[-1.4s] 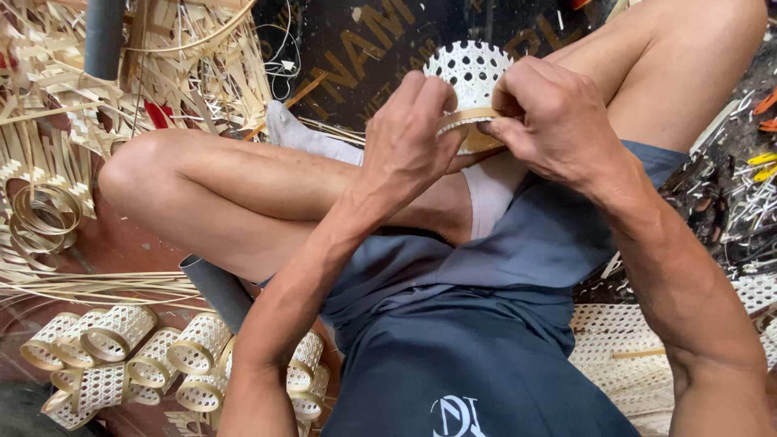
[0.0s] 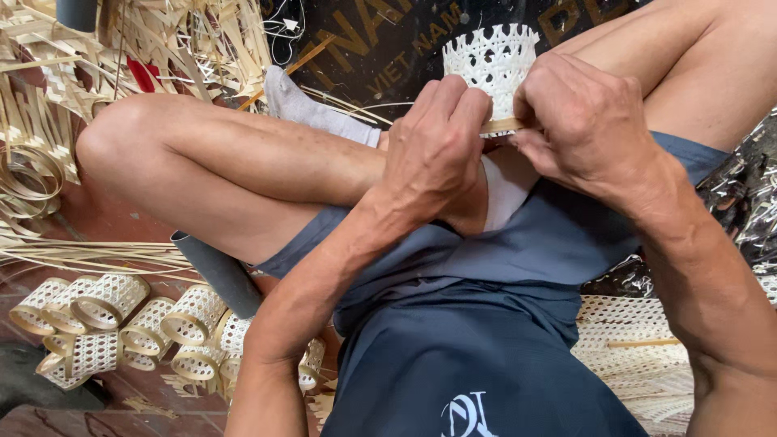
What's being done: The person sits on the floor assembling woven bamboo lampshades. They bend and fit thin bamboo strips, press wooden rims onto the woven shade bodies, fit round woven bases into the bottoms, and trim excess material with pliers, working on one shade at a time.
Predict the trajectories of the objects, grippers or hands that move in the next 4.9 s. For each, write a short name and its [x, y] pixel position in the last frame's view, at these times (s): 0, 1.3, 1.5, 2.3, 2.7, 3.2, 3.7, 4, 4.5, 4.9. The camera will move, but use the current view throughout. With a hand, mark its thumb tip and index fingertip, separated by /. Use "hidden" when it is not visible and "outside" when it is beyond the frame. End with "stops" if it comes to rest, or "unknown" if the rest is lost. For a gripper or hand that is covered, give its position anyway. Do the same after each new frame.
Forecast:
woven bamboo lampshade with round base: [492, 80] [463, 66] [462, 65] [468, 73] [463, 71] outside outside stops
thin bamboo strip: hidden hidden hidden hidden hidden hidden hidden [401, 14] [453, 104] [293, 174]
left hand: [473, 124]/[473, 118] [433, 43]/[440, 15] [439, 43]/[439, 13] [448, 40]/[448, 3] [438, 79]/[420, 40] [435, 24]/outside outside outside [326, 128]/[329, 117] [156, 157]/[196, 111]
right hand: [513, 136]/[532, 111] [484, 17]/[496, 20] [476, 22]/[486, 19] [477, 28]/[461, 13] [493, 42]/[494, 7] [519, 2]/outside outside outside [625, 16]/[589, 26] [650, 151]/[657, 131]

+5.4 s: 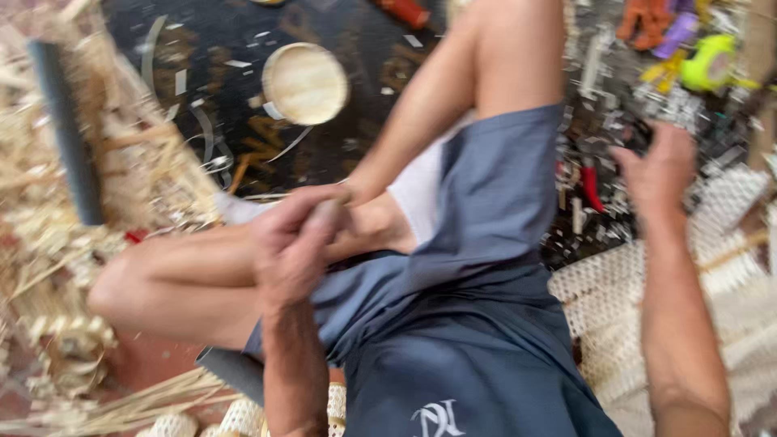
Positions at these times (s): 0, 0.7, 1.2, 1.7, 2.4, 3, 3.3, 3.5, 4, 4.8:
thin bamboo strip: [264, 229] [301, 208] [299, 211] [297, 209] [299, 206] [385, 188] [235, 218] [258, 146] [348, 177] [335, 188]
dark metal pliers: [561, 159] [440, 195] [436, 218] [440, 210] [437, 216] [467, 173] [431, 188] [433, 155] [418, 178] [386, 186]
left hand: [334, 208]/[344, 194] [391, 192]/[393, 176] [381, 215]/[381, 215] [381, 213]/[380, 212] [377, 216]/[378, 221] [289, 229]/[308, 209] [104, 239]/[93, 198] [245, 181]/[245, 153] [343, 185]/[346, 172] [335, 197]/[335, 184]
right hand: [624, 154]/[659, 137] [469, 217]/[450, 195] [462, 240]/[449, 232] [469, 238]/[463, 229] [470, 247]/[471, 235] [467, 211]/[468, 203] [459, 214]/[448, 200] [458, 189]/[438, 166] [454, 197]/[444, 191] [432, 211]/[422, 203]

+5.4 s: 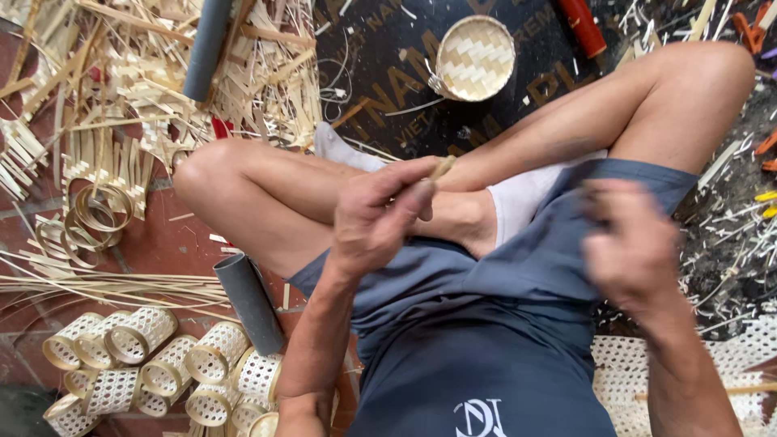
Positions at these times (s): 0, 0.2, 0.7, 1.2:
thin bamboo strip: [439, 170] [389, 189] [441, 203] [498, 116]
dark metal pliers: [595, 204] [733, 223] [692, 260] hidden
left hand: [426, 189]/[437, 170] [317, 173]/[339, 161] [288, 167]/[303, 153] [438, 198]/[448, 186]
right hand: [620, 241]/[616, 218] [712, 261]/[719, 250] [618, 218]/[597, 195] [572, 179]/[565, 163]

